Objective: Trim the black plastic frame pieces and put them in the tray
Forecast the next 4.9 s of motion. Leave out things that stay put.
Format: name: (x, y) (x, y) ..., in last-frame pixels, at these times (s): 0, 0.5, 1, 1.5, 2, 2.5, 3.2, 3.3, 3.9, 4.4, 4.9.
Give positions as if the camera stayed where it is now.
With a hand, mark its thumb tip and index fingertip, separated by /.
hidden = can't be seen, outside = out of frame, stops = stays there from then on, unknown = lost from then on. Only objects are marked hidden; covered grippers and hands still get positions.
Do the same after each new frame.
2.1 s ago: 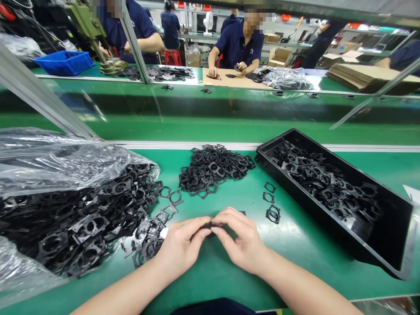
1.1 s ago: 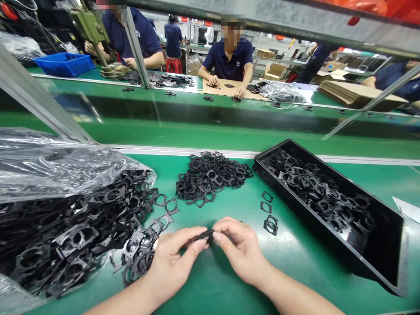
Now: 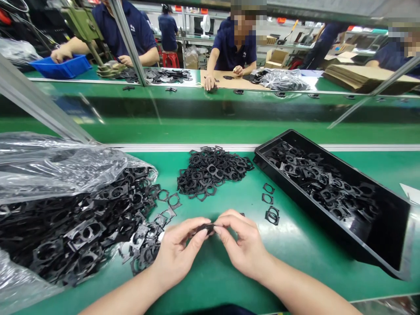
left hand: (204, 234)/(211, 223) (208, 238)/(214, 223) (206, 228)/(205, 228) (207, 228)/(207, 230) (207, 228)/(209, 232) (207, 230)/(207, 237) (207, 228)/(206, 234) (207, 227)/(205, 234) (210, 226)/(207, 234) (206, 224)/(206, 230) (209, 225)/(204, 235)
right hand: (219, 228)/(214, 232) (213, 228)/(213, 237) (214, 227)/(214, 229) (214, 231)/(213, 230) (212, 234)/(214, 239) (213, 235)/(214, 238) (214, 232)/(216, 235) stops

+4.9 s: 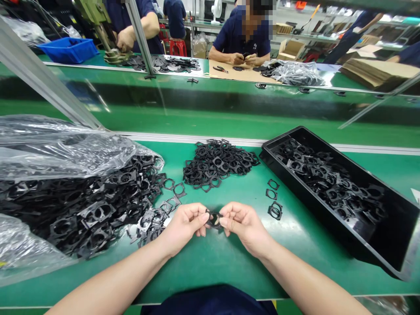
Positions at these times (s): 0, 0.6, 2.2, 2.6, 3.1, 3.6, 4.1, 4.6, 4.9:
small black plastic ring frame: (242, 210) (242, 210) (242, 210) (242, 210) (242, 210) (240, 213) (240, 212) (228, 217) (224, 215)
black plastic frame piece: (179, 190) (179, 190) (179, 190) (179, 190) (179, 190) (177, 204) (179, 205) (187, 218) (203, 229)
right hand: (219, 220)/(221, 219) (224, 212)/(221, 219) (222, 238)/(221, 235) (293, 176)/(275, 175) (241, 212)/(241, 207) (239, 215)/(250, 222) (229, 215)/(241, 219) (230, 213)/(231, 222) (224, 218)/(227, 218)

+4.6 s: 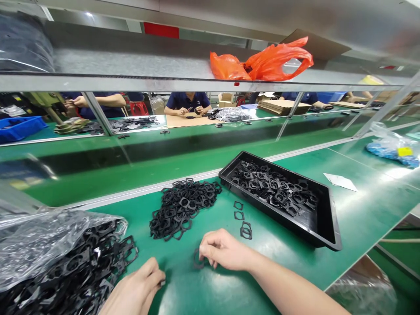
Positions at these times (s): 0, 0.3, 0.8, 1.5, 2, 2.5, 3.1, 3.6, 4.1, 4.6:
small black plastic ring frame: (199, 257) (196, 257) (186, 271) (191, 266) (190, 270) (189, 274) (185, 268) (183, 264) stops
black plastic frame piece: (159, 281) (176, 285) (180, 278) (184, 267) (185, 270) (189, 274) (186, 270) stops
left hand: (154, 279)/(164, 287) (169, 282)/(186, 280) (183, 277)/(181, 259) (182, 269)/(183, 265) (182, 265)/(187, 269) (185, 269)/(192, 262) (185, 266)/(194, 265) (184, 265)/(191, 255) (185, 271)/(192, 252) (188, 277)/(193, 263)
right hand: (197, 252)/(204, 262) (195, 261)/(200, 260) (191, 275)/(191, 258) (189, 267)/(195, 264) (192, 272)/(190, 271) (191, 269)/(188, 274) (192, 263)/(197, 270) (190, 261)/(189, 264) (191, 262)/(188, 266) (192, 263)/(192, 270)

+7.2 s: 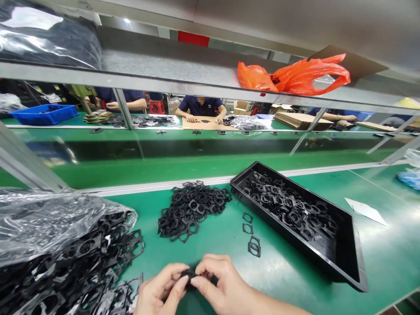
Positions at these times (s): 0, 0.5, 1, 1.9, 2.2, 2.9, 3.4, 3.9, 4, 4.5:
small black plastic ring frame: (190, 277) (190, 273) (182, 273) (192, 272) (195, 267) (190, 272) (189, 278) stops
black plastic frame piece: (188, 277) (188, 273) (180, 272) (189, 272) (193, 269) (188, 273) (188, 278) stops
left hand: (187, 278)/(188, 272) (186, 281)/(191, 269) (182, 273)/(186, 264) (185, 282)/(192, 271) (184, 287)/(196, 275) (185, 276)/(188, 274) (188, 275)/(188, 275) stops
right hand: (194, 279)/(197, 289) (197, 273)/(196, 284) (191, 285)/(190, 279) (200, 275)/(195, 280) (193, 269)/(192, 293) (193, 271)/(194, 273) (194, 277)/(194, 273) (191, 278)/(192, 282) (191, 280)/(193, 284) (192, 275)/(195, 279)

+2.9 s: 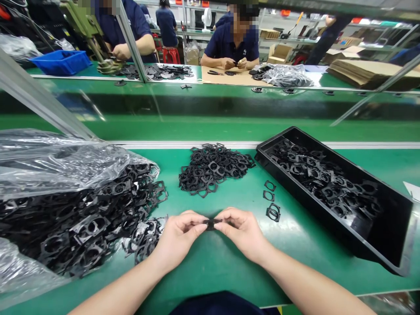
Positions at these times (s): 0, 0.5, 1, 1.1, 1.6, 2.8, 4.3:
right hand: (215, 224)/(215, 225) (216, 230)/(215, 225) (213, 231)/(213, 232) (213, 231)/(214, 233) (213, 227)/(215, 230) (215, 227)/(215, 229) (219, 221)/(216, 221)

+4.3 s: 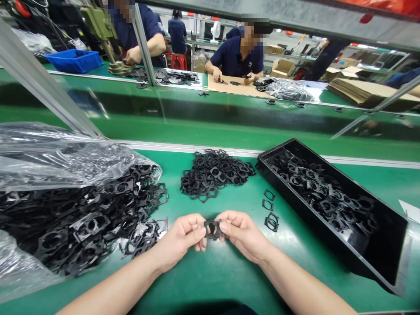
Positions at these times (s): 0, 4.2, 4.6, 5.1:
small black plastic ring frame: (272, 222) (255, 269) (251, 258) (224, 225)
black plastic frame piece: hidden (213, 255) (221, 227) (219, 218)
left hand: (211, 228)/(208, 234) (226, 258)/(210, 236) (230, 227)/(220, 211) (223, 215)/(220, 212)
right hand: (220, 227)/(216, 227) (227, 251)/(234, 234) (234, 234)/(234, 231) (227, 225)/(221, 226)

